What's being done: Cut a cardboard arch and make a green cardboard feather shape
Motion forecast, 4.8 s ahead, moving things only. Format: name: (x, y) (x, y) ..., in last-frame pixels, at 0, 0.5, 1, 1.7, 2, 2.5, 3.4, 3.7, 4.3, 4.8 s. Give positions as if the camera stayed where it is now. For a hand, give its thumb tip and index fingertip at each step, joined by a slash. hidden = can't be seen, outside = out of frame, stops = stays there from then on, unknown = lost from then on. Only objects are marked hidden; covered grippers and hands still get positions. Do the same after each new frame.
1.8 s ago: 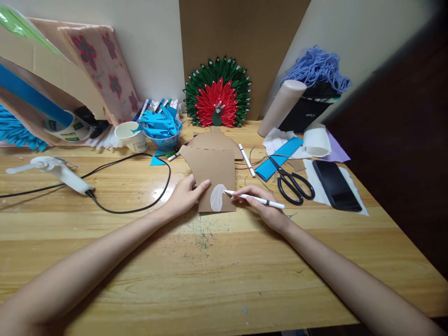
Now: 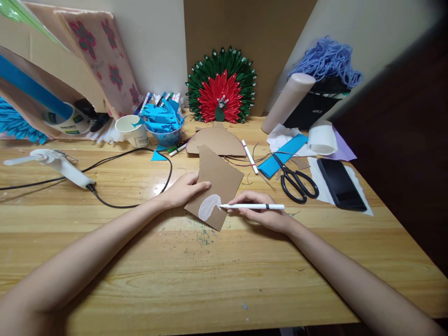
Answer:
cardboard piece with white painted shape: (214, 187) (214, 187) (214, 187) (213, 187) (214, 187) (214, 187) (214, 187) (211, 175) (209, 171) (208, 171)
white marker with black band: (252, 206) (251, 205) (249, 202) (250, 202) (251, 202) (250, 204) (247, 222) (246, 210) (234, 214) (239, 204)
left hand: (211, 184)/(215, 183) (211, 184)/(215, 184) (212, 183)/(216, 184) (211, 183)/(214, 184) (211, 183)/(214, 184) (211, 183)/(215, 183) (211, 183)/(213, 186) (205, 172)/(209, 173) (203, 169)/(207, 170) (203, 169)/(206, 170)
right hand: (238, 209)/(229, 205) (240, 207)/(229, 202) (240, 206)/(228, 198) (242, 205)/(228, 200) (241, 205)/(229, 199) (242, 208)/(227, 202) (241, 219)/(224, 213) (242, 214)/(232, 205) (237, 218)/(220, 206) (240, 212)/(223, 201)

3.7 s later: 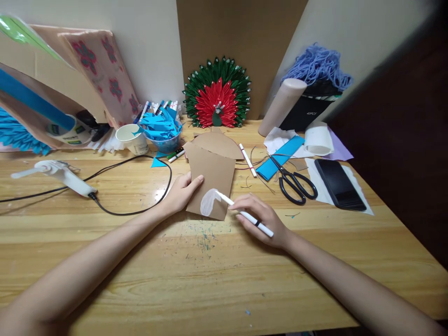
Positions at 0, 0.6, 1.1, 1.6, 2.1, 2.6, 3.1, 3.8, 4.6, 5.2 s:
white marker with black band: (244, 214) (233, 219) (238, 208) (236, 216) (236, 221) (238, 219) (234, 216) (232, 211) (236, 205) (234, 207)
right hand: (241, 218)/(230, 209) (236, 222)/(219, 211) (239, 217)/(222, 206) (240, 221)/(222, 214) (240, 223)/(222, 219) (242, 222)/(224, 219) (238, 219)/(219, 211) (236, 216)/(219, 206) stops

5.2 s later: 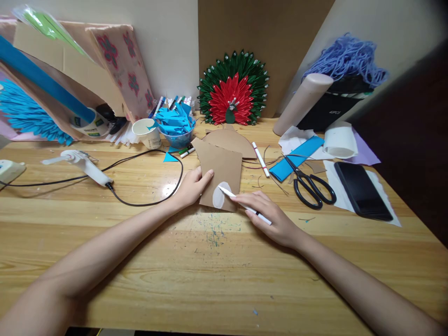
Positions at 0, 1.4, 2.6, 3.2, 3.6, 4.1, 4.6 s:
white marker with black band: (246, 205) (246, 213) (251, 214) (254, 216) (255, 215) (254, 204) (252, 201)
right hand: (248, 212)/(231, 200) (250, 218)/(232, 211) (254, 218)/(237, 215) (255, 218)/(239, 216) (257, 215)/(241, 213) (254, 209)/(239, 202) (252, 207)/(237, 198)

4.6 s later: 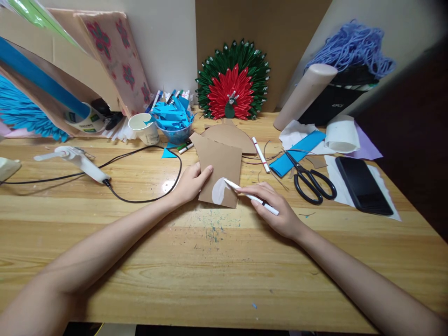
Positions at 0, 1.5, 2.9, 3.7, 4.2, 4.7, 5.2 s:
cardboard piece with white painted shape: (220, 169) (221, 188) (220, 185) (221, 184) (231, 185) (230, 190) (230, 190)
white marker with black band: (252, 197) (275, 186) (268, 206) (283, 201) (283, 196) (268, 199) (266, 203)
left hand: (213, 167)/(216, 168) (216, 177)/(216, 170) (219, 176)/(218, 170) (220, 175)/(219, 169) (219, 168)/(214, 188) (224, 185)/(235, 176) (232, 200)/(241, 195)
right hand: (252, 203)/(237, 194) (256, 192)/(264, 190) (247, 201)/(247, 200) (259, 193)/(258, 195) (263, 186)/(258, 185) (258, 195)/(249, 189) (255, 199)/(246, 198)

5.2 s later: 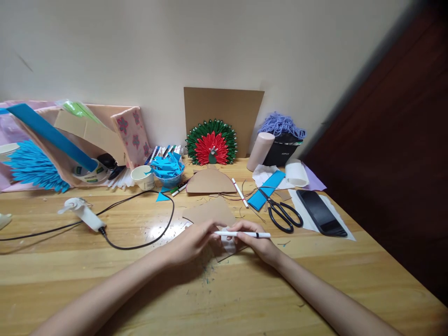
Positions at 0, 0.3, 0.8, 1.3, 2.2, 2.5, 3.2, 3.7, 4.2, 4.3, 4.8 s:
white marker with black band: (243, 234) (247, 243) (188, 180) (169, 191) (170, 191) (170, 191) (168, 187) (194, 190) (187, 187) (188, 188) (209, 204)
white marker with red bands: (240, 192) (240, 192) (240, 192) (245, 193) (263, 234) (254, 221) (246, 206) (250, 210) stops
left hand: (218, 235)/(226, 230) (220, 240)/(224, 245) (182, 196)/(183, 189) (192, 207)/(192, 205) (240, 246)/(240, 249) (191, 204)/(192, 203) (160, 194)/(160, 197) (182, 206)/(183, 212) (175, 193)/(176, 195) (175, 194)/(175, 195) (159, 190)/(158, 192)
right hand: (238, 233)/(231, 233) (238, 245)/(231, 245) (246, 207)/(241, 201) (257, 197)/(253, 199) (237, 232)/(232, 232) (246, 218)/(242, 214) (250, 216)/(240, 211) (227, 222)/(218, 216) (212, 206)/(214, 192) (214, 206)/(213, 195) (212, 212)/(206, 212)

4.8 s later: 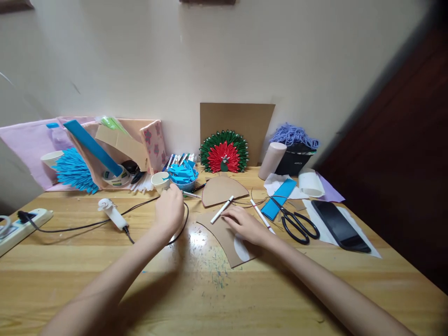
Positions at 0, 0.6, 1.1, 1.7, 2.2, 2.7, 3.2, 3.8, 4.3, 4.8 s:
white marker with black band: (222, 210) (215, 196) stops
white marker with green tip: (190, 195) (233, 201) (264, 220) (267, 237) (257, 243) stops
left hand: (178, 193)/(177, 195) (215, 203)/(213, 208) (243, 230)/(238, 228) (217, 219)/(215, 230) (220, 227)/(219, 230) stops
right hand: (226, 218)/(220, 217) (224, 197)/(217, 202) (242, 217)/(241, 217) (248, 235)/(247, 237) (244, 242)/(245, 243) (245, 244)/(245, 244) (245, 245)/(244, 245) stops

